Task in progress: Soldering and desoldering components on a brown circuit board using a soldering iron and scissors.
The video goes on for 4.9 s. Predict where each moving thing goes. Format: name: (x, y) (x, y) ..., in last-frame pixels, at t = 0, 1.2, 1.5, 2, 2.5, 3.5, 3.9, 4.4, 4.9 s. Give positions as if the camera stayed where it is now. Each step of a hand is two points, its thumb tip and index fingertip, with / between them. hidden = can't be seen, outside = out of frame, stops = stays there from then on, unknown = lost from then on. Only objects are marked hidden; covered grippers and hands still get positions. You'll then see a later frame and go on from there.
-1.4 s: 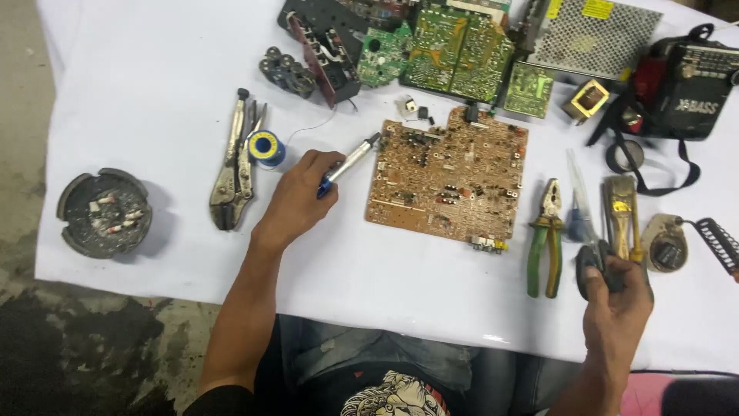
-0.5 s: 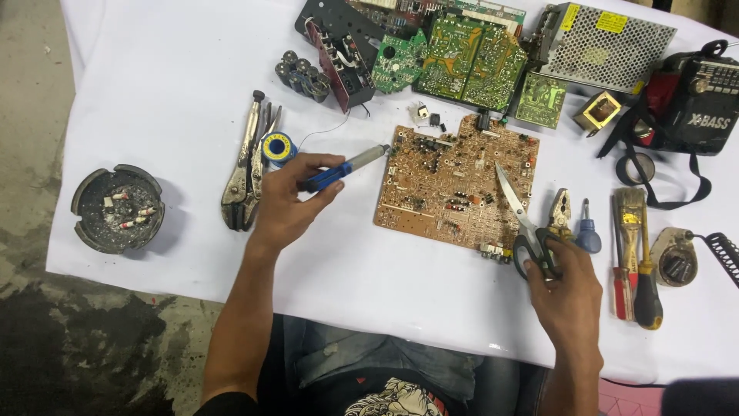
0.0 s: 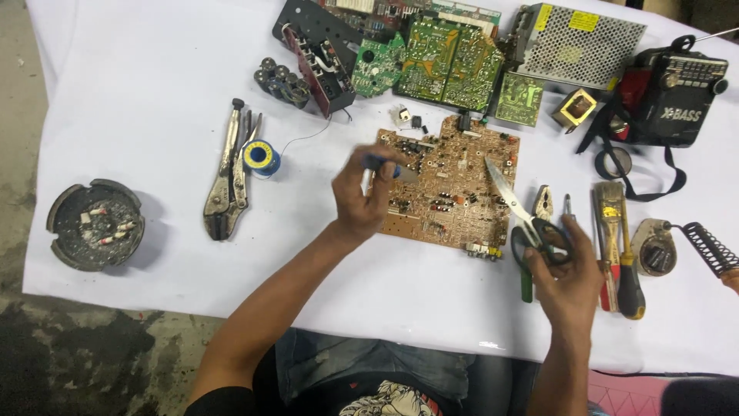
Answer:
blue and silver desoldering pump: (390, 169) (378, 178) (374, 190) (381, 190) (390, 198) (397, 198) (396, 200) (396, 187) (397, 178)
black-handled scissors: (525, 220) (544, 194) (520, 214) (508, 219) (499, 221) (507, 219) (506, 218) (507, 209) (511, 195)
left hand: (389, 165)/(394, 157) (403, 175)/(398, 166) (401, 183)/(395, 176) (407, 182)/(401, 175) (416, 192)/(410, 182) (424, 195)/(420, 182) (422, 197)/(420, 184) (419, 182)/(418, 169) (421, 174)/(420, 161)
right hand: (529, 252)/(566, 216) (506, 174)/(500, 170) (498, 189)/(488, 176) (487, 191)/(488, 181) (462, 202)/(472, 187) (478, 193)/(475, 178) (472, 195)/(473, 177) (479, 182)/(474, 161) (483, 172)/(487, 162)

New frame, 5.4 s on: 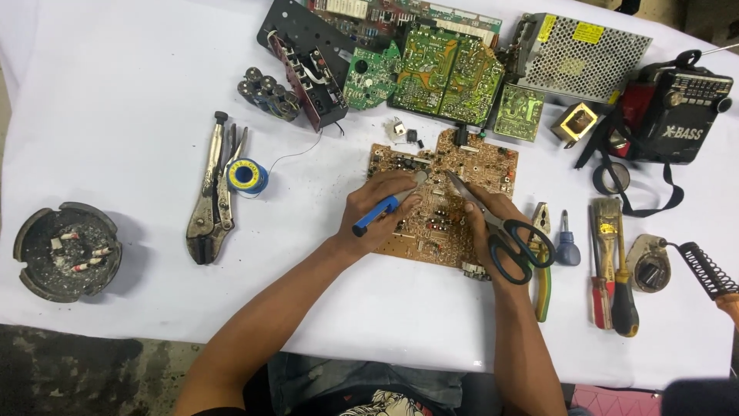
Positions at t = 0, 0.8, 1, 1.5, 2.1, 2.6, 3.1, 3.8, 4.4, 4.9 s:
blue and silver desoldering pump: (390, 203) (392, 202) (394, 203) (393, 212) (393, 212) (408, 200) (435, 204) stops
black-handled scissors: (494, 223) (490, 228) (491, 224) (497, 225) (517, 223) (512, 225) (515, 220) (516, 221) (529, 224) (534, 224)
left hand: (417, 197)/(414, 184) (420, 198)/(419, 185) (419, 199)/(420, 185) (418, 206)/(416, 193) (422, 207)/(414, 195) (434, 198)/(434, 184) (460, 198)/(455, 185) (461, 200)/(455, 186) (463, 203)/(459, 187) (462, 204)/(459, 190)
right hand: (470, 200)/(469, 184) (464, 205)/(465, 190) (470, 201)/(467, 186) (477, 201)/(474, 187) (501, 197)/(492, 185) (495, 198)/(486, 187) (505, 192)/(499, 180) (504, 191)/(500, 181) (523, 197)/(513, 187) (529, 196)/(517, 187)

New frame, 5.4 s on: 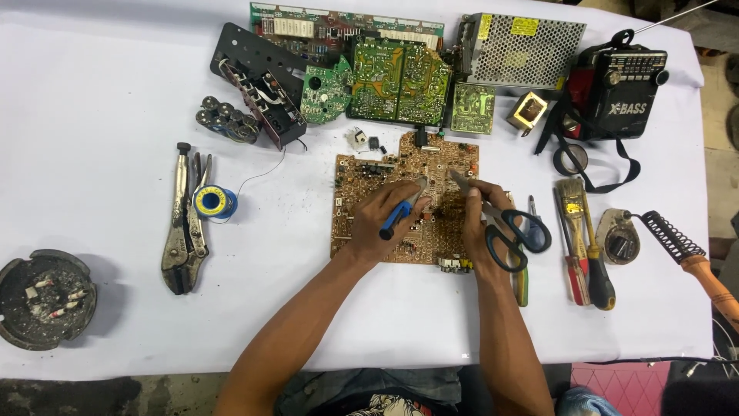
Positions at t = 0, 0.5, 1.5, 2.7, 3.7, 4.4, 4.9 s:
blue and silver desoldering pump: (403, 208) (398, 205) (394, 199) stops
black-handled scissors: (494, 215) (480, 208) (470, 207) (471, 209) (481, 204) (488, 204) (495, 204)
left hand: (429, 201)/(421, 189) (423, 193)/(414, 182) (419, 188)/(411, 173) stops
right hand: (477, 188)/(470, 182) (466, 181)/(463, 170) (449, 184)/(447, 170) (449, 186)/(446, 172) (465, 178)/(464, 166) (472, 177)/(471, 164) (484, 181)/(481, 170)

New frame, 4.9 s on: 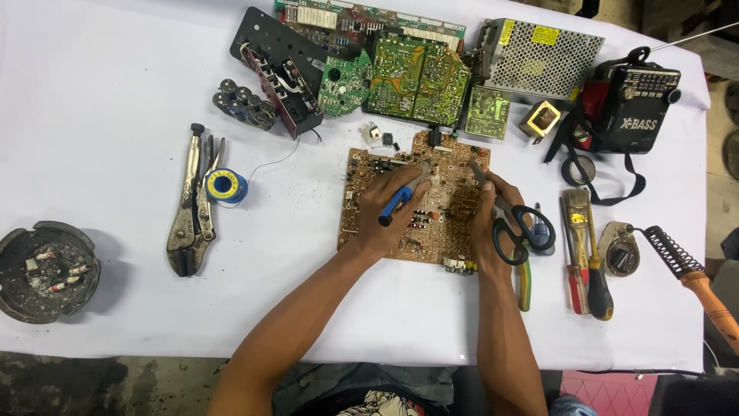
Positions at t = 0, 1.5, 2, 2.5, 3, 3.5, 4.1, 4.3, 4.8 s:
blue and silver desoldering pump: (404, 193) (407, 196) (406, 196) (407, 196) (405, 195) (403, 193) (367, 184) (367, 194) (363, 195)
black-handled scissors: (503, 208) (507, 204) (507, 206) (506, 206) (503, 214) (483, 214) (472, 220) (472, 218) (464, 228)
left hand: (430, 185)/(423, 169) (431, 186)/(425, 172) (432, 187)/(425, 171) (432, 186)/(426, 171) (429, 184)/(424, 169) (427, 185)/(420, 171) (394, 185)/(390, 174) (398, 190)/(392, 180) (393, 188)/(387, 185)
right hand: (495, 184)/(492, 173) (492, 178)/(489, 167) (492, 181)/(488, 168) (490, 180)/(485, 170) (483, 185)/(483, 174) (465, 189)/(459, 178) (448, 198)/(441, 189) (452, 196)/(445, 185) (437, 210)/(432, 200)

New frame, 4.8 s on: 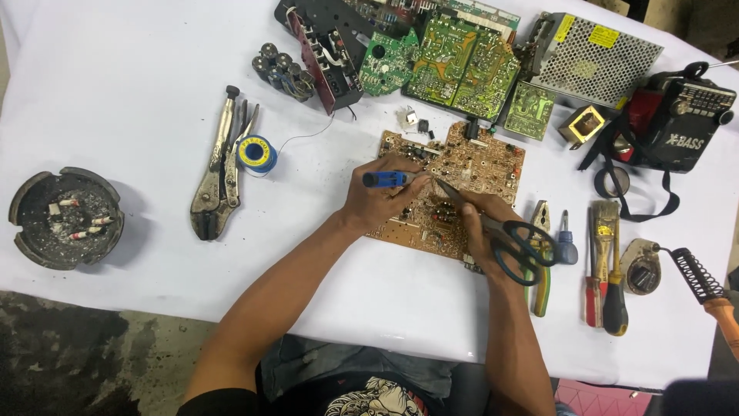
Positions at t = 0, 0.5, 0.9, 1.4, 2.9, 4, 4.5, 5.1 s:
blue and silver desoldering pump: (395, 179) (396, 183) (396, 187) (390, 195) (384, 184) (386, 182) (394, 187) (396, 191)
left hand: (428, 176)/(421, 172) (429, 180)/(418, 183) (427, 179)/(415, 186) (419, 181)/(403, 187) (413, 172)/(399, 183) (417, 176)/(402, 181) (426, 186)/(408, 183) (432, 195)/(416, 183)
right hand: (465, 204)/(461, 193) (466, 199)/(462, 186) (455, 204)/(448, 194) (454, 205)/(446, 196) (443, 206)/(441, 195) (454, 206)/(449, 198) (460, 198)/(456, 190) (462, 203)/(454, 198)

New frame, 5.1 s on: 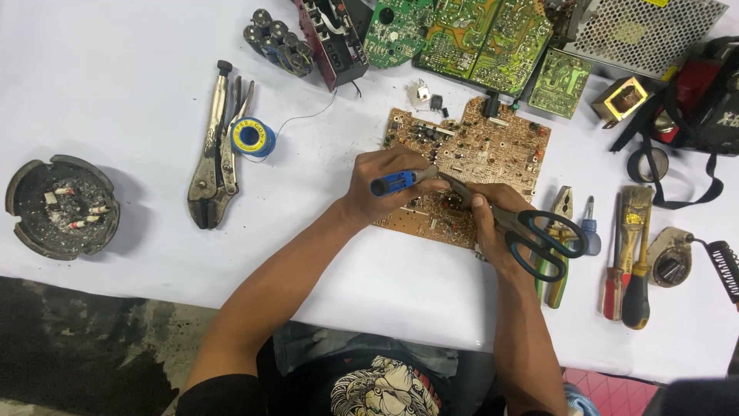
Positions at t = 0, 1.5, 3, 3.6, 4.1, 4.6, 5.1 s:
black-handled scissors: (506, 220) (509, 217) (537, 207) (528, 210) (529, 210) (529, 208) (534, 206)
left hand: (444, 185)/(427, 171) (454, 183)/(441, 166) (452, 183)/(442, 166) (452, 181)/(442, 163) stops
right hand: (477, 192)/(468, 185) (484, 188)/(476, 179) (514, 178)/(504, 169) (502, 181)/(494, 172) (509, 178)/(501, 169) (513, 177)/(504, 168) (513, 176)/(507, 166)

